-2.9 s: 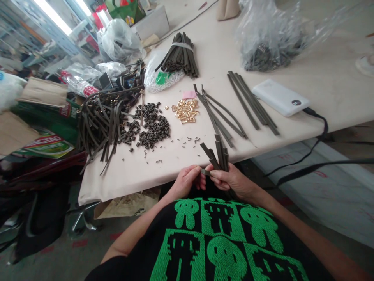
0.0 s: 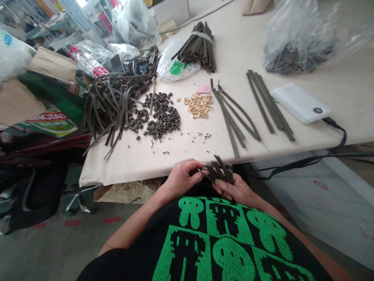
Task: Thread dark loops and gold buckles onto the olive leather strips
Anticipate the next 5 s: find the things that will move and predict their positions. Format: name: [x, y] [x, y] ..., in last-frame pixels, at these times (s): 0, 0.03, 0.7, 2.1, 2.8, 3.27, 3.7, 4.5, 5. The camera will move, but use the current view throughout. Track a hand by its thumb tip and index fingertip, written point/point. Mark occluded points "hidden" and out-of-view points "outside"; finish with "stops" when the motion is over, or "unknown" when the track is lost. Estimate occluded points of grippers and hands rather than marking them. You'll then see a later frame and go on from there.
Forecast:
bunch of olive leather strips: [219, 172] [219, 172] [218, 172] [226, 164] [219, 168] [221, 167] [221, 166] [225, 165] [262, 150]
left hand: [202, 171]/[207, 170] [203, 171]/[208, 170] [202, 169]/[201, 170] [203, 164]/[208, 160] [203, 161]/[196, 161] [206, 160]/[200, 160] [204, 159]/[197, 156] [200, 157]/[198, 156] unknown
right hand: [214, 180]/[206, 181] [214, 180]/[206, 180] [214, 180]/[204, 177] [217, 174]/[208, 172] [212, 176]/[214, 183] [212, 174]/[212, 179] [213, 175]/[213, 181] [219, 173]/[220, 184] [265, 136]/[227, 139]

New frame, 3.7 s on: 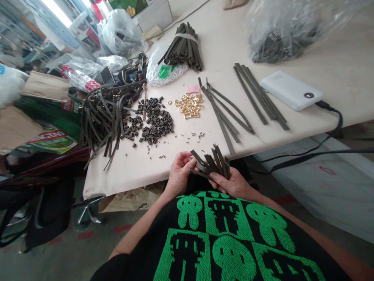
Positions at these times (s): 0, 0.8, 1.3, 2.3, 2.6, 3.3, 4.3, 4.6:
bunch of olive leather strips: [216, 165] [218, 164] [249, 145] [242, 164] [235, 166] [234, 162] [225, 169] [225, 169]
right hand: [208, 174]/[210, 180] [213, 172]/[217, 183] [247, 131]/[215, 137] [243, 180]/[238, 181] [227, 175]/[217, 171] [221, 172]/[228, 182] [218, 173]/[219, 179] [218, 174]/[224, 184]

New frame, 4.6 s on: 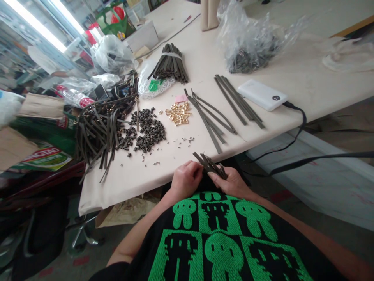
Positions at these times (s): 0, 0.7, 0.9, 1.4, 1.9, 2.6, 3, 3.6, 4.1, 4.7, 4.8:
bunch of olive leather strips: [214, 168] [215, 166] [215, 166] [218, 162] [217, 167] [218, 163] [212, 164] [207, 167] [207, 170] [213, 168] [213, 168]
left hand: [201, 169]/[203, 173] [194, 157]/[192, 163] [195, 159]/[194, 164] [197, 161]/[196, 163] [200, 167]/[204, 167] [191, 159]/[196, 163] [198, 163]/[195, 163] [195, 164]/[193, 167] [199, 167]/[194, 166] [194, 164]/[192, 162] [195, 164]/[193, 164]
right hand: [208, 173]/[214, 182] [205, 176]/[202, 175] [206, 177]/[201, 173] [208, 172]/[204, 171] [208, 172]/[216, 183] [207, 172]/[210, 181] [205, 173]/[199, 177] [202, 177]/[209, 192] [200, 179]/[209, 190] [205, 178]/[204, 175] [205, 178]/[204, 174]

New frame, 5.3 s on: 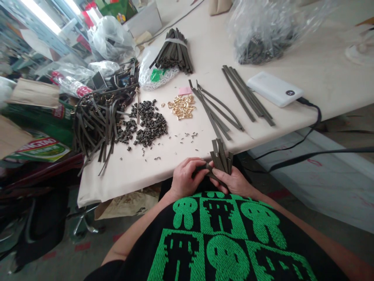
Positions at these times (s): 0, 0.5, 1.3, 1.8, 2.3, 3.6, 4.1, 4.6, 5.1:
bunch of olive leather strips: [221, 162] [220, 161] [213, 166] [220, 165] [216, 167] [253, 129] [230, 168] [225, 165] [225, 162]
left hand: [206, 170]/[205, 166] [209, 171]/[206, 165] [203, 163]/[201, 170] [207, 163]/[203, 173] [194, 159]/[194, 168] [234, 179]/[232, 173] [200, 155]/[200, 160] [203, 159]/[206, 168] [206, 160]/[206, 166]
right hand: [210, 169]/[208, 169] [209, 169]/[205, 168] [206, 174]/[206, 172] [211, 173]/[208, 172] [208, 175]/[206, 174] [237, 135]/[231, 142] [223, 178]/[228, 191] [213, 175]/[210, 174] [213, 173]/[211, 172]

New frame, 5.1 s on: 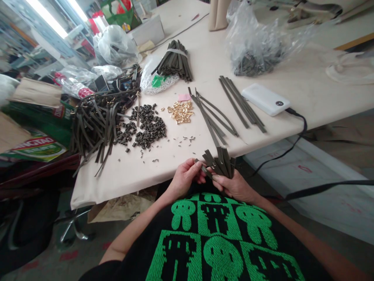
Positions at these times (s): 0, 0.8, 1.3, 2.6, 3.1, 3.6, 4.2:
bunch of olive leather strips: [221, 165] [220, 168] [223, 168] [210, 175] [209, 177] [227, 164] [225, 169]
left hand: [203, 163]/[203, 169] [206, 167]/[209, 172] [193, 161]/[193, 164] [207, 170]/[202, 166] [199, 163]/[195, 167] [195, 162]/[192, 166] [201, 166]/[197, 170]
right hand: [210, 175]/[208, 174] [213, 176]/[209, 177] [212, 176]/[207, 175] [203, 178]/[210, 198] [205, 195]/[207, 191] [214, 175]/[206, 171] [214, 176]/[213, 187]

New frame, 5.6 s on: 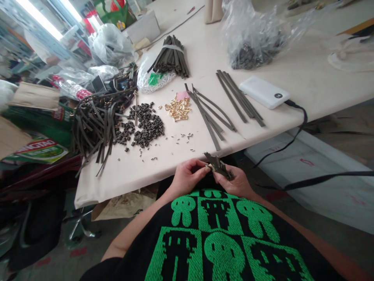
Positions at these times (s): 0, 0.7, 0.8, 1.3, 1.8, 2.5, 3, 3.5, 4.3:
bunch of olive leather strips: [219, 168] [215, 171] [215, 170] [214, 167] [211, 170] [212, 171] [213, 173] [209, 175] [213, 177]
left hand: [209, 170]/[208, 169] [203, 171]/[205, 175] [203, 169]/[205, 173] [198, 162]/[200, 161] [201, 161]/[199, 165] [202, 162]/[199, 166] [204, 162]/[201, 161] [200, 160]/[194, 165] [202, 161]/[197, 166]
right hand: [214, 174]/[212, 176] [213, 178]/[209, 177] [212, 178]/[213, 181] [205, 177]/[205, 185] [208, 174]/[201, 187] [209, 174]/[201, 186] [208, 175]/[202, 185] [206, 176]/[203, 181] [209, 172]/[206, 168]

